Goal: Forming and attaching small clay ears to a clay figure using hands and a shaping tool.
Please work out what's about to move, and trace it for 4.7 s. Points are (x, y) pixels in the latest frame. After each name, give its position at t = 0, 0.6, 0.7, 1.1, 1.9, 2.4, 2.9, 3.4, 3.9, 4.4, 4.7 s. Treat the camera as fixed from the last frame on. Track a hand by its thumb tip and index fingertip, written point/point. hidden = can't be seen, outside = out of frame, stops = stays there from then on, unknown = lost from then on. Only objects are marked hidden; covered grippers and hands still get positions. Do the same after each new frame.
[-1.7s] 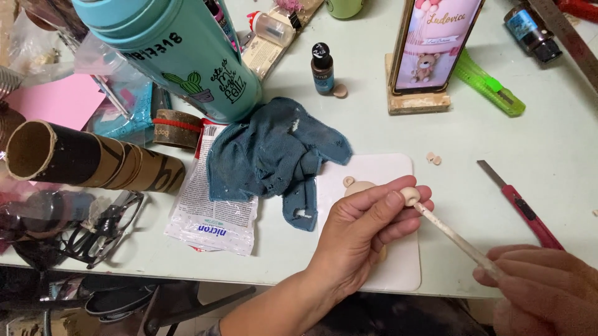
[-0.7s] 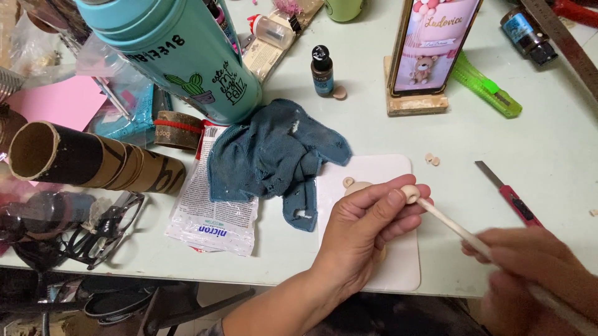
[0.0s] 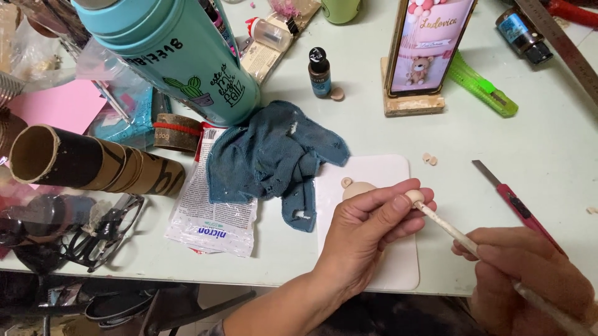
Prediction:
paintbrush with worn pale handle: (495, 266) (497, 267) (495, 265) (523, 243) (454, 204) (408, 179) (407, 179) (404, 180) (406, 184) (404, 179) (401, 186)
small round clay ear: (414, 198) (417, 199) (415, 197) (411, 193) (405, 178) (372, 152) (369, 154) (364, 156) (365, 162) (364, 160) (367, 164)
left hand: (407, 201)/(417, 184) (408, 202)/(420, 188) (408, 201)/(418, 186) (402, 196)/(415, 180) (312, 198)/(313, 187) (324, 181)/(331, 173) (328, 174)/(338, 160) stops
right hand: (488, 259)/(487, 251) (486, 260)/(483, 249) (486, 256)/(481, 248) (524, 265)/(498, 261) (415, 196)/(435, 180) (383, 178)/(401, 175) (388, 179)/(399, 174) (383, 182)/(398, 176) (383, 188)/(396, 180) (385, 187)/(394, 173) (391, 176)/(385, 178)

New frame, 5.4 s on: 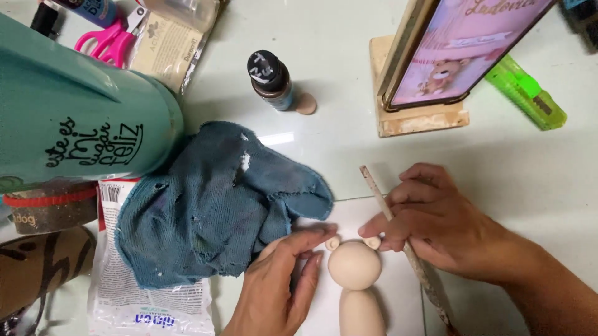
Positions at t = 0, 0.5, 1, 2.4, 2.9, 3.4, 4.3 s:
paintbrush with worn pale handle: (411, 254) (402, 246) (403, 245) (405, 248) (427, 193) hidden hidden
small round clay ear: (332, 243) (327, 240) (321, 240) (322, 243) (318, 244) (314, 249) (313, 255)
left hand: (317, 261)/(326, 234) (315, 250)/(322, 229) (310, 249)/(314, 228) (310, 254)/(320, 229) (304, 254)/(312, 231) (304, 262)/(308, 235) (301, 268)/(306, 240)
right hand: (396, 223)/(392, 247) (379, 232)/(401, 241) (380, 236)/(394, 238) (396, 225)/(393, 244) (445, 236)/(406, 217) unknown

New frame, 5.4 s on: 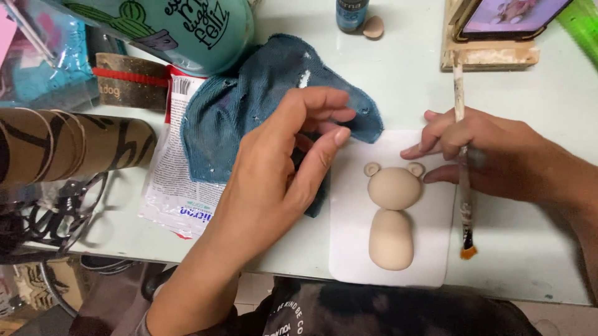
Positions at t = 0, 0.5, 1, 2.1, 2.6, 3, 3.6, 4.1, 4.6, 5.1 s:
paintbrush with worn pale handle: (463, 159) (469, 160) (455, 161) (483, 165) (567, 90) (489, 223) (485, 229) (472, 234) (478, 239) (498, 236)
small round clay ear: (416, 170) (416, 170) (415, 171) (415, 179) (386, 143) (386, 138) (389, 143) (392, 147) (393, 148) (391, 160)
left hand: (341, 136)/(342, 103) (386, 140)/(393, 119) (389, 152)/(397, 129) (413, 167)/(432, 155) (381, 153)/(396, 124) (378, 155)/(393, 117) (380, 164)/(391, 125) (379, 153)/(396, 131) (384, 158)/(396, 137) (384, 178)/(401, 145)
right hand: (430, 186)/(454, 164) (435, 181)/(456, 161) (429, 184)/(435, 163) (464, 175)/(438, 151) (595, 135)/(539, 94) (494, 246)/(493, 220) (470, 239)/(484, 212) (458, 240)/(472, 218) (462, 241)/(470, 217) (490, 243)/(479, 217)

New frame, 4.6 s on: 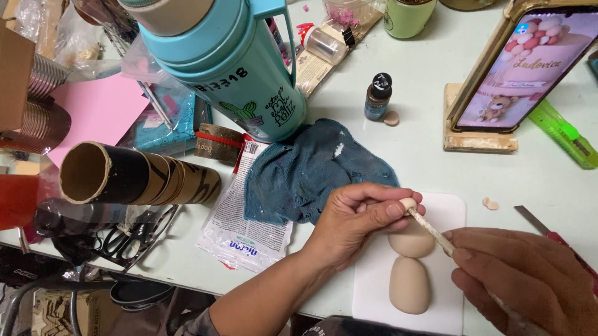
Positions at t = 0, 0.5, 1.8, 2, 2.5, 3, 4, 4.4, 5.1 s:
paintbrush with worn pale handle: (469, 269) (484, 269) (494, 271) (490, 274) (487, 272) (499, 270) (498, 286) (522, 232) (498, 242)
small round clay ear: (407, 205) (406, 213) (406, 211) (407, 214) (410, 216) (413, 216) (412, 212) (411, 212) (436, 228)
left hand: (400, 209)/(408, 195) (400, 221)/(411, 200) (397, 215)/(413, 195) (398, 221)/(413, 198) (402, 220)/(417, 199) (406, 220)/(420, 201) (403, 221)/(421, 194) (405, 218)/(421, 191) (410, 224)/(418, 182)
right hand: (460, 273)/(460, 250) (482, 277)/(469, 253) (497, 277)/(491, 255) (490, 276)/(476, 259) (483, 275)/(469, 254) (487, 268)/(472, 259) (509, 283)/(504, 295) (532, 242)/(474, 237) (444, 246)/(466, 245)

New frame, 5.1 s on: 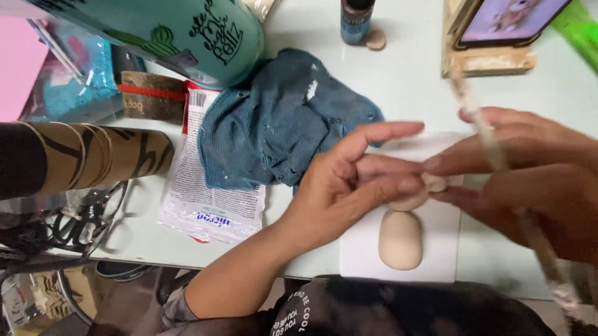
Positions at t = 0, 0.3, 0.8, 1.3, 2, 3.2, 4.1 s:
paintbrush with worn pale handle: (516, 196) (498, 190) (489, 194) (489, 194) (485, 189) (482, 182) (466, 180)
small round clay ear: (434, 182) (438, 163) (426, 166) (423, 169) (420, 175) (421, 169) (423, 169)
left hand: (401, 181)/(410, 124) (358, 179)/(379, 150) (361, 169)/(374, 161) (359, 173)/(378, 156) (362, 177)/(389, 157) (358, 170)/(379, 154) (374, 168)/(387, 141)
right hand: (443, 203)/(473, 204) (449, 177)/(465, 164) (436, 173)/(448, 171) (433, 173)/(457, 174) (437, 176)/(444, 172) (439, 172)/(458, 174) (497, 193)/(465, 188)

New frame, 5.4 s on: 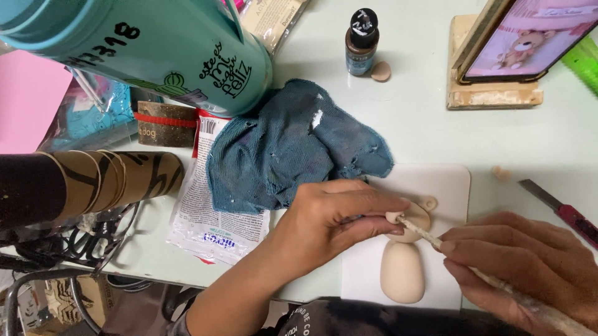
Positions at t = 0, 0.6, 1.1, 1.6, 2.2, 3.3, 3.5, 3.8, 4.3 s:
paintbrush with worn pale handle: (486, 275) (508, 269) (503, 279) (517, 205) (491, 193) stops
small round clay ear: (394, 217) (405, 221) (419, 210) (509, 231) outside (484, 260) (479, 249) (469, 223) (456, 231)
left hand: (394, 229)/(408, 204) (403, 237)/(418, 210) (403, 240)/(420, 194) (384, 191)/(395, 172) (401, 202)/(409, 191) (473, 285)/(482, 270) (457, 271)/(473, 254) (434, 235)/(461, 210) (440, 231)/(467, 190)
right hand: (445, 270)/(446, 244) (468, 260)/(460, 240) (478, 273)/(478, 252) (514, 197)/(489, 179) outside (452, 265)/(491, 228) (460, 247)/(487, 220) (466, 230)/(479, 192) (452, 234)/(469, 216)

